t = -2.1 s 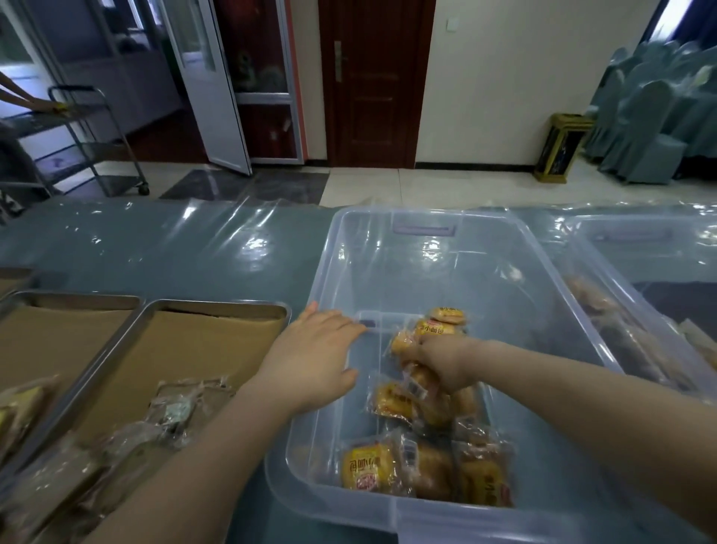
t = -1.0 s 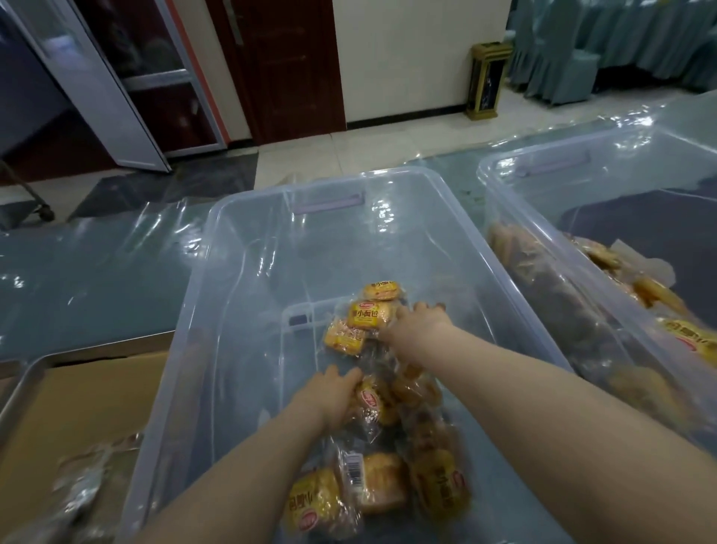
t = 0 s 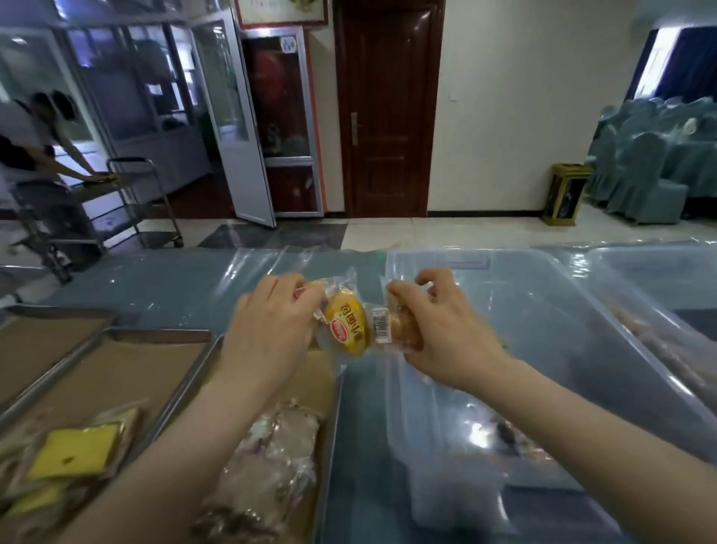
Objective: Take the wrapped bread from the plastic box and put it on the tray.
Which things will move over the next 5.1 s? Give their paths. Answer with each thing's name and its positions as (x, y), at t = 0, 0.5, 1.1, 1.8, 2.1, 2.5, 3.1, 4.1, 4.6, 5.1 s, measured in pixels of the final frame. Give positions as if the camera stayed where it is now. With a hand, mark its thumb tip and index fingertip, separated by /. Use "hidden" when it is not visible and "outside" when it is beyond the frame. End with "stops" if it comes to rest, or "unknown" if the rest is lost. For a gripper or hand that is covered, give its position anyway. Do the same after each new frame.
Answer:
wrapped bun with yellow label: (345, 320) (1, 462) outside outside outside hidden hidden hidden hidden hidden
wrapped bun with barcode: (397, 325) (62, 433) outside outside outside hidden hidden hidden hidden hidden
pair of wrapped buns: (547, 480) (547, 480) (547, 480) (547, 480) (547, 480) (547, 480) (547, 480) (547, 480) (548, 487) (526, 409)
left hand: (311, 323)/(317, 305) outside outside outside outside outside (72, 389)/(101, 354) (435, 354)/(436, 317) (430, 362)/(426, 334) (432, 365)/(422, 338)
right hand: (401, 351)/(389, 287) (87, 440)/(55, 383) outside outside outside outside (132, 393)/(137, 371) (467, 372)/(460, 349) (544, 470)/(476, 440) (520, 410)/(506, 402)

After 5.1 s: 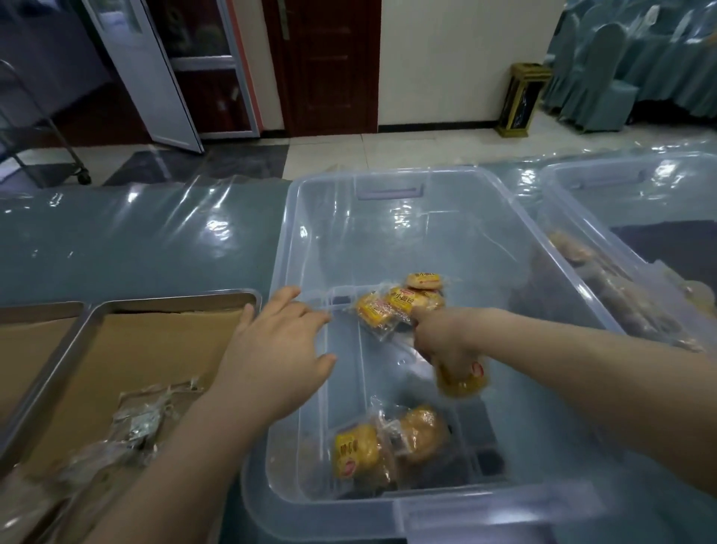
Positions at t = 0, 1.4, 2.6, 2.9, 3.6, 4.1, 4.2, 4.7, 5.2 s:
wrapped golden bun: (419, 433) (404, 356) (347, 204) (108, 192) outside outside outside outside outside
pair of wrapped buns: (460, 372) (483, 320) (428, 243) (241, 255) outside outside outside outside outside
left hand: (340, 345)/(332, 305) (409, 388)/(417, 344) (346, 246)/(356, 186) (132, 262)/(80, 158) outside outside outside outside outside
right hand: (454, 372)/(440, 361) (465, 320)/(446, 296) (432, 274)/(423, 249) (251, 301)/(244, 262) outside outside outside outside outside

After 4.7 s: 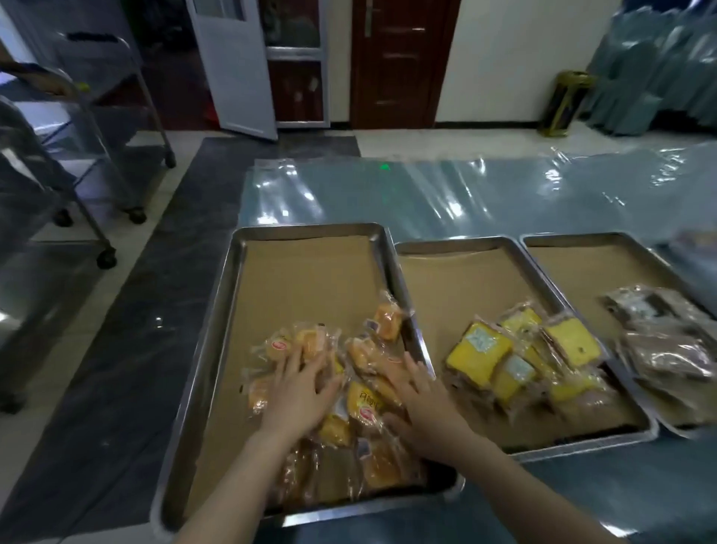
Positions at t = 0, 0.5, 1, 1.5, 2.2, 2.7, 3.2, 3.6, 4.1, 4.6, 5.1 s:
pair of wrapped buns: (374, 361) (363, 346) (363, 346) (363, 346) hidden hidden hidden hidden hidden hidden hidden
left hand: (341, 376)/(326, 343) (351, 390)/(338, 348) (509, 366)/(506, 332) (716, 273)/(712, 242) outside outside outside outside outside outside/(699, 207) outside/(716, 227)
right hand: (382, 412)/(383, 355) (380, 386)/(378, 338) (541, 341)/(523, 314) outside outside outside outside outside outside outside outside

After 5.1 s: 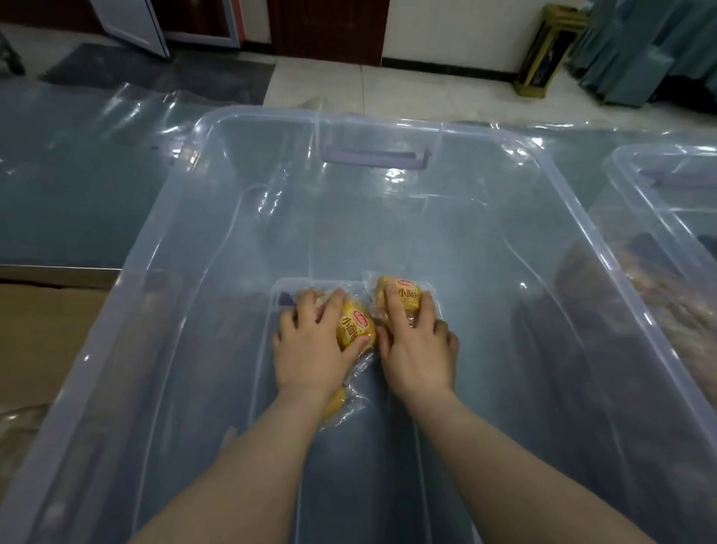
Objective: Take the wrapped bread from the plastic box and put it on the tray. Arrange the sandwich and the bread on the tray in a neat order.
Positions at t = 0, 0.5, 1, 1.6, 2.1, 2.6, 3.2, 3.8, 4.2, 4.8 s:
bunch of yellow-label wrapped buns: (347, 348) (336, 360) (69, 346) hidden hidden hidden outside outside outside outside
bunch of small wrapped buns: (400, 308) (400, 286) (392, 172) hidden hidden outside outside outside stops
left hand: (366, 332)/(339, 287) (357, 313)/(330, 292) (101, 226)/outside unknown
right hand: (381, 323)/(394, 281) (394, 271)/(386, 240) (391, 108)/outside unknown

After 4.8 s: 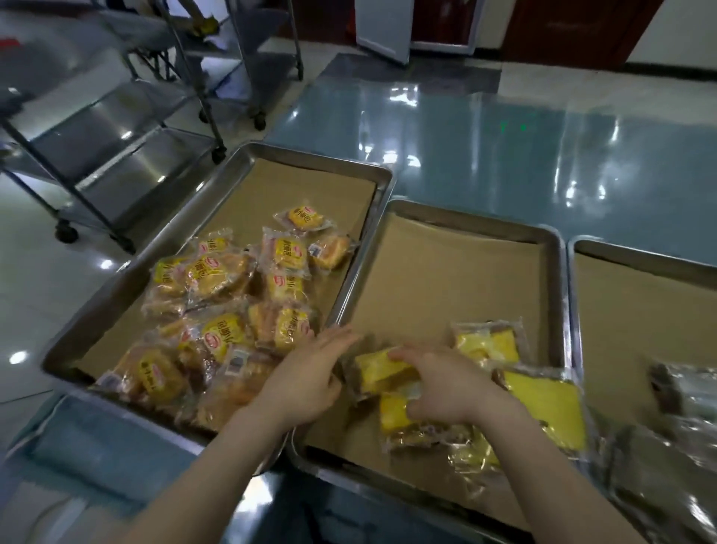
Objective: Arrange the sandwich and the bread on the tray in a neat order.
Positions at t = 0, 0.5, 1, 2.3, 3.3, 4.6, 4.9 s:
wrapped yellow sandwich: (382, 368) (393, 322) (416, 282) (419, 240) stops
wrapped yellow sandwich: (487, 345) (487, 345) hidden (486, 353) (475, 306) (504, 253) (505, 256)
wrapped yellow sandwich with dark spot: (546, 408) (546, 408) (546, 408) (546, 408) (546, 408) (546, 408) (526, 390)
left hand: (333, 373)/(363, 325) (357, 302)/(362, 308) (379, 290)/(382, 254) (364, 291)/(371, 261) (373, 294)/(387, 262) (448, 309)/(450, 289) (457, 364)/(452, 348)
right hand: (407, 403)/(387, 348) (421, 289)/(434, 286) (425, 294)/(444, 243) (488, 333)/(481, 319) (451, 314)/(486, 266) (497, 283)/(504, 262) (531, 348)/(514, 336)

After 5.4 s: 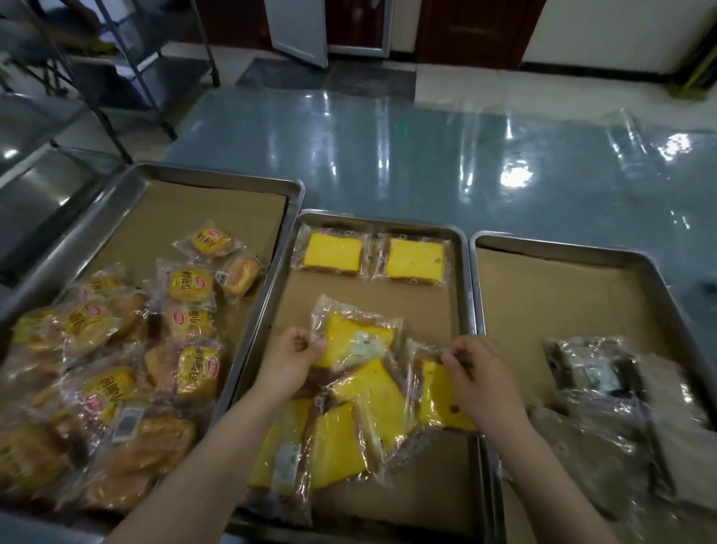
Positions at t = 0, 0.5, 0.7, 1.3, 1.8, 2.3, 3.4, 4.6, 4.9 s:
wrapped yellow sandwich with dark spot: (444, 395) (414, 314) (408, 330) (413, 318) (409, 308) (409, 316) stops
wrapped yellow sandwich: (355, 340) (317, 276) (333, 309) (327, 311) (327, 301) stops
wrapped yellow sandwich: (364, 384) (364, 384) (364, 384) (364, 384) (364, 384) (366, 379) (427, 388) (424, 382) (422, 384)
wrapped yellow sandwich: (388, 417) (388, 417) (388, 417) (388, 417) (388, 417) (388, 417) (388, 417) (400, 492) (406, 490)
wrapped yellow sandwich: (337, 445) (337, 445) (337, 445) (337, 445) (337, 445) (337, 445) (320, 441) (324, 408) (331, 407)
wrapped yellow sandwich with white sachet: (280, 446) (280, 446) (280, 446) (280, 446) (280, 446) (280, 446) (253, 475) (260, 436) (279, 440)
left hand: (324, 341)/(317, 345) (284, 301)/(300, 286) (292, 314)/(312, 315) (345, 328)/(337, 290) (344, 320)/(342, 283) (314, 359)/(323, 340) (301, 401)/(299, 407) (304, 356)/(322, 364) (304, 349)/(314, 344)
right hand: (442, 355)/(446, 360) (428, 287)/(427, 291) (418, 299)/(420, 297) (381, 325)/(393, 292) (373, 314)/(389, 282) (394, 369)/(402, 370) (463, 385)/(451, 350) (422, 463)/(375, 425) (409, 427)/(408, 390)

